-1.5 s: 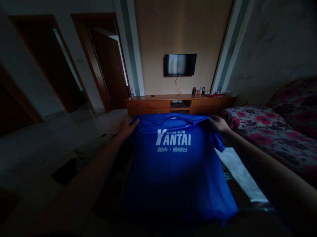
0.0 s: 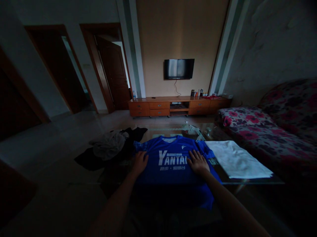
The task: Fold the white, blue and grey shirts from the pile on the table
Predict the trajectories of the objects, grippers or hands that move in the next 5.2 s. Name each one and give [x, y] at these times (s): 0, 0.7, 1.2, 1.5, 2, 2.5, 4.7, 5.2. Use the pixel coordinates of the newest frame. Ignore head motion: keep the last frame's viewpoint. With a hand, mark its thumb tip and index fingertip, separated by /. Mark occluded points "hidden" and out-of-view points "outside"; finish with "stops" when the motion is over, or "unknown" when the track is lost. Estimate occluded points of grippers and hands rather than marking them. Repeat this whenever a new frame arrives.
left hand: [146, 156]/[146, 153] [135, 152]/[133, 151] [137, 155]/[137, 150] [140, 152]/[142, 146] [157, 161]/[158, 153] [152, 161]/[153, 154] [163, 165]/[164, 155] [163, 165]/[164, 155]

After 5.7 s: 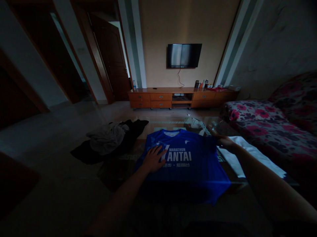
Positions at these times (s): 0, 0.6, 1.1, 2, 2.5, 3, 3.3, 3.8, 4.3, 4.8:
blue Yantai Marathon T-shirt: [178, 168] [176, 168] [176, 168] [177, 168] [176, 168] [176, 168] [175, 166] [173, 158] stops
right hand: [216, 142]/[211, 137] [188, 152]/[183, 146] [195, 152]/[191, 141] [210, 150]/[207, 147] [191, 149]/[191, 145] [186, 140]/[188, 135] unknown

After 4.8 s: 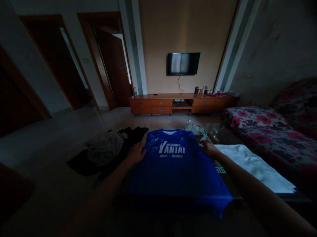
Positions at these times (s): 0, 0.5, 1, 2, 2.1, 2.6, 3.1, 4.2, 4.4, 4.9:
blue Yantai Marathon T-shirt: [174, 169] [176, 178] [177, 180] [180, 200] [180, 199] [179, 200] [178, 195] [178, 202] [178, 194] [176, 171]
left hand: [145, 150]/[145, 146] [126, 199]/[121, 207] [143, 213]/[139, 210] outside/[125, 223] outside/[121, 217] outside/[115, 232] outside/[113, 218] outside [102, 209]/[106, 201] [136, 152]/[135, 154]
right hand: [200, 146]/[199, 144] [242, 223]/[247, 228] [231, 232]/[230, 224] outside outside outside/[272, 234] outside/[280, 233] outside [299, 230]/[281, 215] [220, 157]/[218, 157]

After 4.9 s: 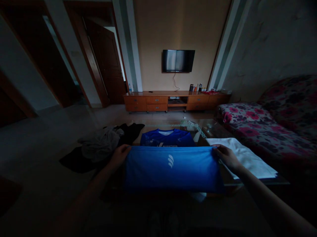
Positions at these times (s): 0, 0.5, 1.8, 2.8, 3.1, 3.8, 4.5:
left hand: [132, 147]/[132, 149] [137, 146]/[136, 145] [166, 169]/[167, 159] [141, 169]/[138, 161] [143, 165]/[140, 157] [147, 165]/[145, 154] [143, 157]/[137, 148]
right hand: [214, 148]/[212, 148] [202, 147]/[203, 144] [166, 167]/[166, 157] [197, 164]/[201, 156] [195, 163]/[198, 155] [189, 161]/[191, 152] [195, 155]/[198, 148]

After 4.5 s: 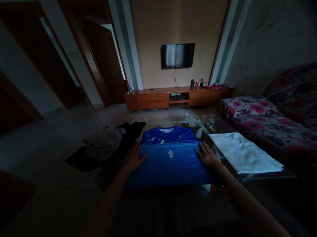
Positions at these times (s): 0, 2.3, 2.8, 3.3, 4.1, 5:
blue Yantai Marathon T-shirt: [171, 159] [172, 162] [172, 157] [173, 166] [173, 165] [174, 163]
left hand: [145, 154]/[140, 145] [146, 132]/[146, 131] [145, 128]/[145, 127] [137, 167]/[142, 160] [153, 166]/[156, 164] [156, 152]/[153, 145]

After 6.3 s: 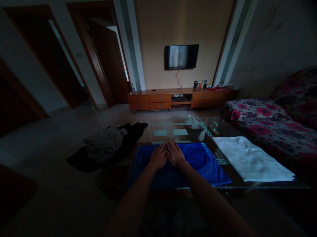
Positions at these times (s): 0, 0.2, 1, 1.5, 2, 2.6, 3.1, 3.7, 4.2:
left hand: [167, 154]/[168, 147] [167, 154]/[167, 146] [165, 153]/[163, 145] [150, 149]/[147, 143] [171, 166]/[171, 154] [161, 162]/[159, 150] [164, 159]/[163, 148] [151, 161]/[148, 151] [148, 162]/[147, 152]
right hand: [166, 151]/[168, 144] [167, 152]/[168, 145] [191, 150]/[195, 142] [191, 149]/[196, 141] [172, 162]/[174, 151] [185, 158]/[187, 149] [182, 157]/[185, 148] [197, 159]/[202, 149] [203, 160]/[208, 150]

